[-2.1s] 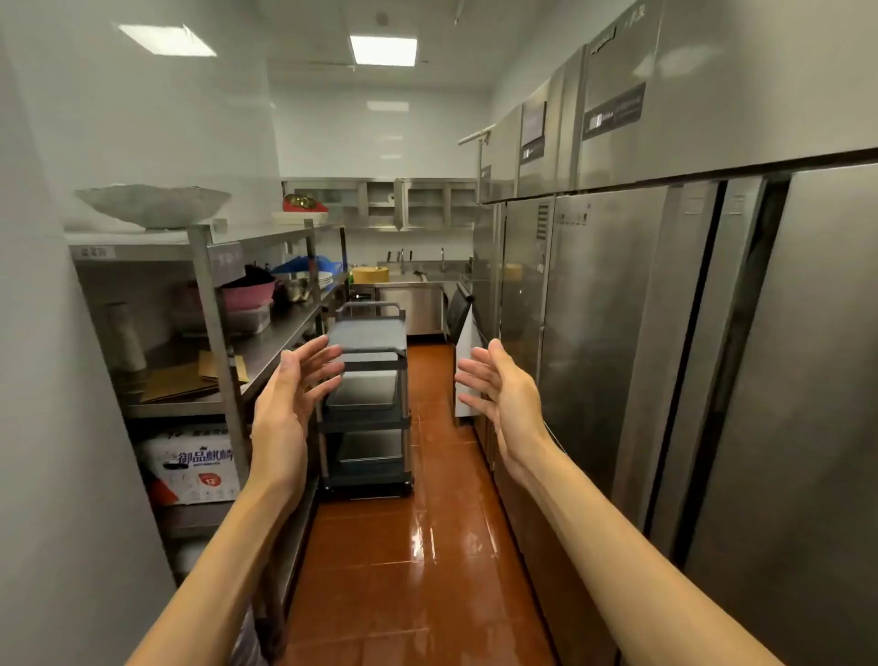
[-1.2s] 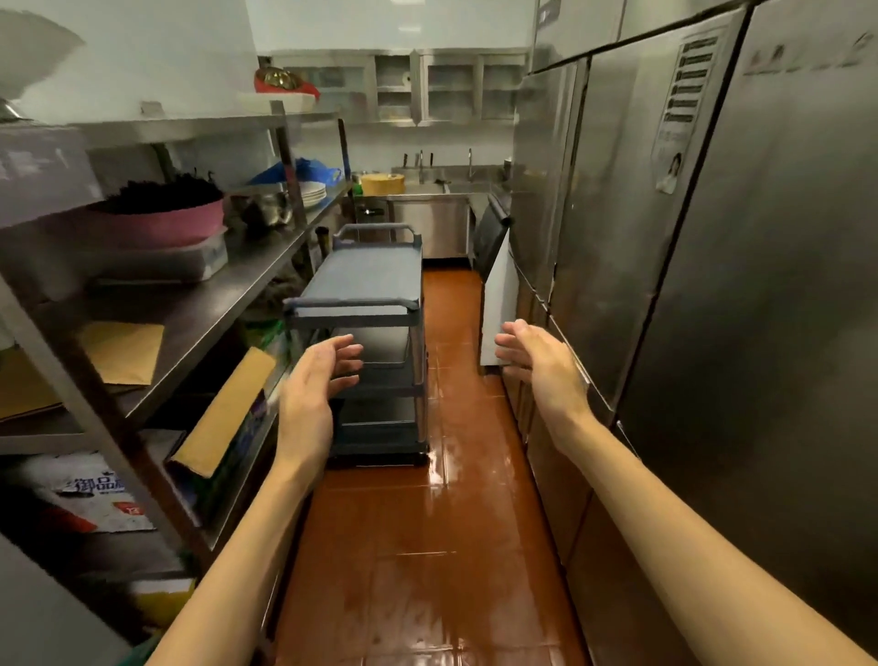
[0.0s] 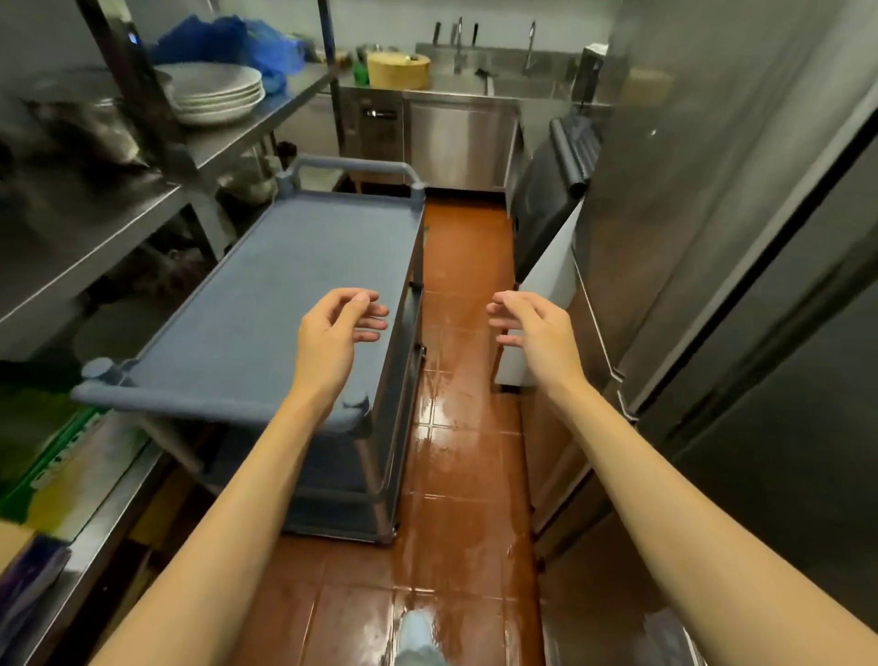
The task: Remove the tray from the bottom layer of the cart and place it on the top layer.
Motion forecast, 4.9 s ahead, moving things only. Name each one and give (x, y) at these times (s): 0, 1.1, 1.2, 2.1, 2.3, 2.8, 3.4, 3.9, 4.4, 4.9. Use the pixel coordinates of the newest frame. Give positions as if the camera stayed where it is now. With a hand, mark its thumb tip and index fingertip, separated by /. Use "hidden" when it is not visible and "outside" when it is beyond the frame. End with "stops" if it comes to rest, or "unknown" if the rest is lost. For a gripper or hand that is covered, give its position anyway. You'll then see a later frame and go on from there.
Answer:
silver metal baking tray: hidden hidden hidden hidden hidden (373, 397) (366, 397) (389, 391) (409, 369) (416, 350)
left hand: (360, 297)/(378, 301) (284, 215)/(294, 216) (287, 223)/(298, 220) (424, 286)/(425, 288) (424, 315)/(414, 323) (397, 371)/(389, 384) (387, 392)/(371, 388) (402, 377)/(386, 371) (428, 338)/(413, 336) (448, 282)/(423, 286)
right hand: (505, 293)/(489, 297) (344, 174)/(339, 183) (340, 181)/(336, 189) (416, 276)/(414, 284) (428, 298)/(413, 306) (407, 337)/(398, 337) (392, 335)/(382, 333) (423, 318)/(412, 321) (440, 278)/(435, 282) (439, 228)/(434, 233)

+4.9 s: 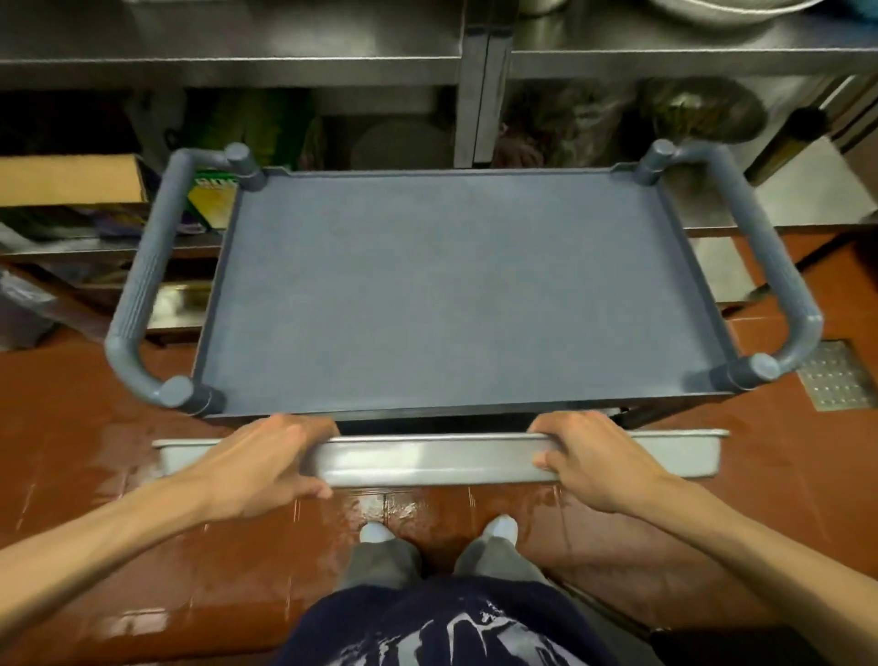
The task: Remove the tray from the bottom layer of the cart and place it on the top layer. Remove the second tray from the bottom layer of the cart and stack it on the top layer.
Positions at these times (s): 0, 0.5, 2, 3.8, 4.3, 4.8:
silver metal baking tray: (439, 450) (433, 368) (459, 260) (463, 269) stops
left hand: (339, 493)/(338, 445) (286, 404)/(275, 335) (394, 332)/(376, 315) unknown
right hand: (530, 446)/(522, 438) (551, 374)/(584, 333) (541, 319)/(560, 305) unknown

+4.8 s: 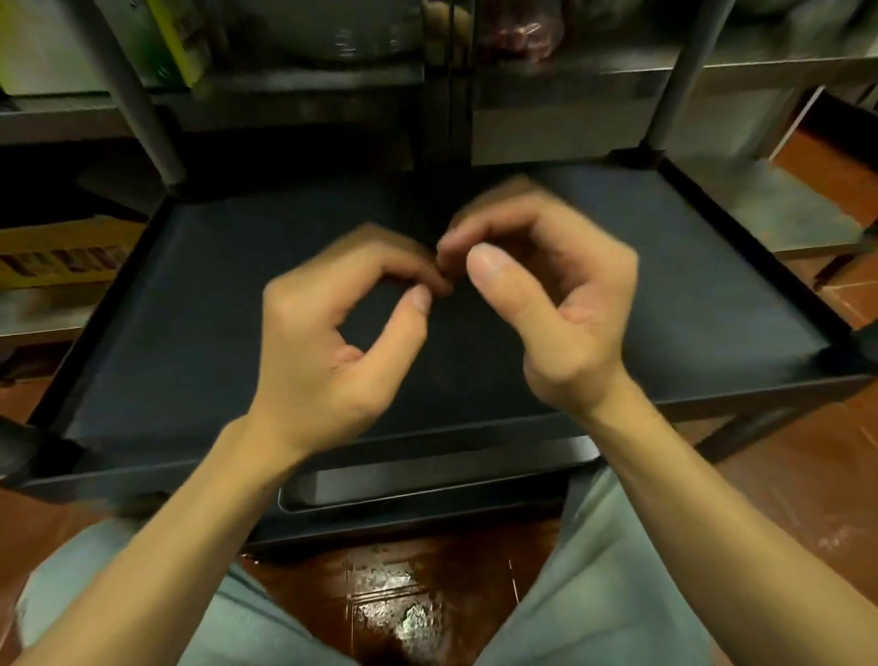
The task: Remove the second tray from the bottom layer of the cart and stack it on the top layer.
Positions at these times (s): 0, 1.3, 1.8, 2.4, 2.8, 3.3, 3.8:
silver metal baking tray: (439, 477) (437, 472) (442, 471) (446, 469) (446, 473) (458, 496) (492, 486)

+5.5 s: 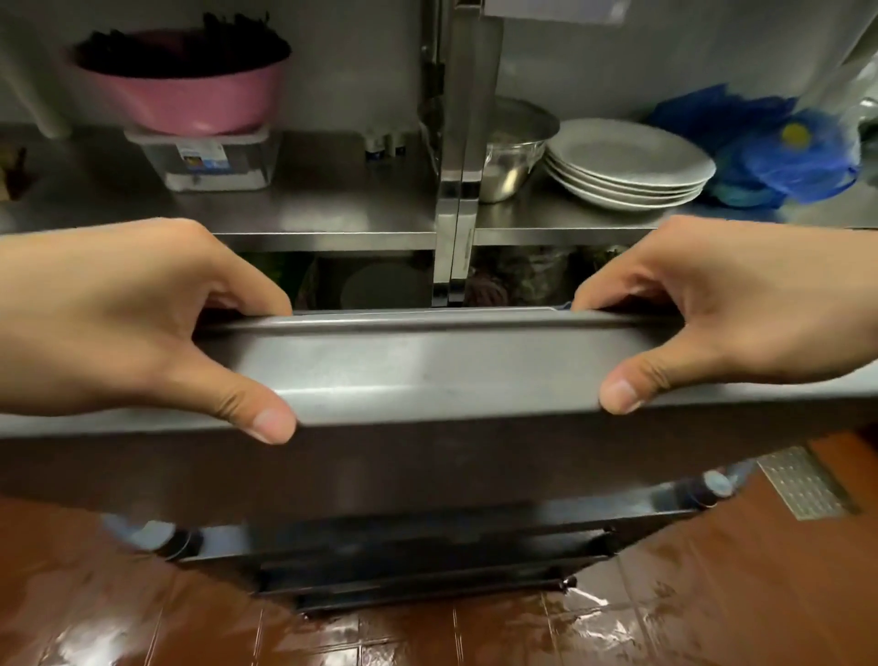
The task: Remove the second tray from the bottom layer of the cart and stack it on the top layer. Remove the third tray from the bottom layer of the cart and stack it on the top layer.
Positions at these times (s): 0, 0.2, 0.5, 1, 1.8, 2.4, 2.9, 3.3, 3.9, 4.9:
silver metal baking tray: (439, 405) (441, 366) (434, 345) (444, 383) (436, 402) stops
right hand: (599, 408)/(567, 374) (560, 391)/(578, 360) (524, 388)/(547, 376) (539, 465)/(533, 453) (484, 487)/(482, 484) (447, 595)/(446, 582) (455, 612)/(451, 591) (452, 609)/(449, 583) (463, 580)/(461, 570) (444, 587)/(447, 580)

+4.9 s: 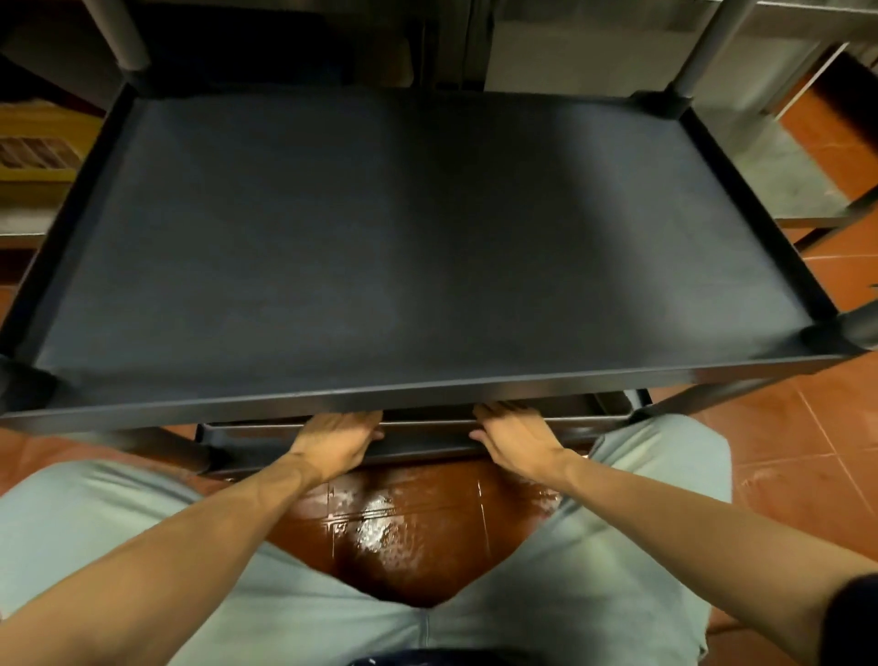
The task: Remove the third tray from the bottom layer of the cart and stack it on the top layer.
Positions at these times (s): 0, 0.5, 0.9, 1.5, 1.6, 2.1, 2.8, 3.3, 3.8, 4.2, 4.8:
silver metal baking tray: (425, 423) (423, 440) (406, 445) hidden hidden hidden hidden hidden hidden outside outside
left hand: (380, 429)/(375, 418) (368, 470)/(366, 458) (318, 494)/(322, 436) unknown
right hand: (473, 427)/(476, 418) (490, 460)/(477, 448) (500, 456)/(506, 455) unknown

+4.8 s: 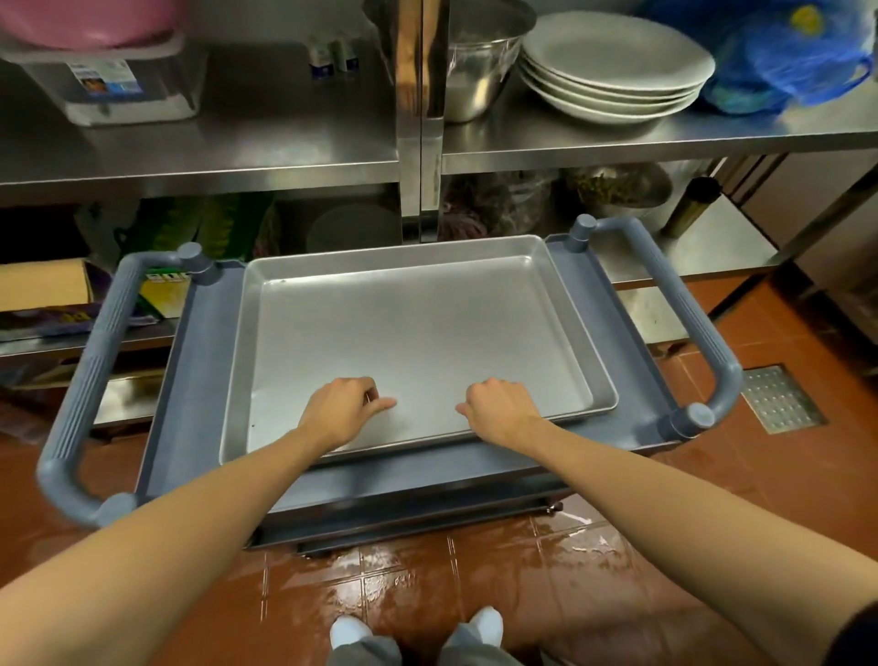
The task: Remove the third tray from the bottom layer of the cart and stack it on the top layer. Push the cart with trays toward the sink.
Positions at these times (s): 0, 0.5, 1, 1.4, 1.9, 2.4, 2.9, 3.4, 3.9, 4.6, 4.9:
blue-gray three-tier utility cart: (412, 405) (412, 405) (412, 405) (412, 405) (412, 405) (412, 405) (412, 405) (412, 405) (412, 405) (412, 405) (421, 387)
left hand: (395, 399)/(373, 405) (337, 322)/(353, 336) (35, 42)/(115, 14) outside outside outside outside outside outside (7, 207)/(38, 232) (123, 324)/(134, 330)
right hand: (461, 400)/(479, 406) (433, 359)/(438, 376) (408, 22)/(348, 11) (309, 39)/(261, 24) (102, 60)/(81, 42) (87, 69)/(73, 55) (81, 144)/(109, 132) outside outside outside (73, 392)/(95, 416)

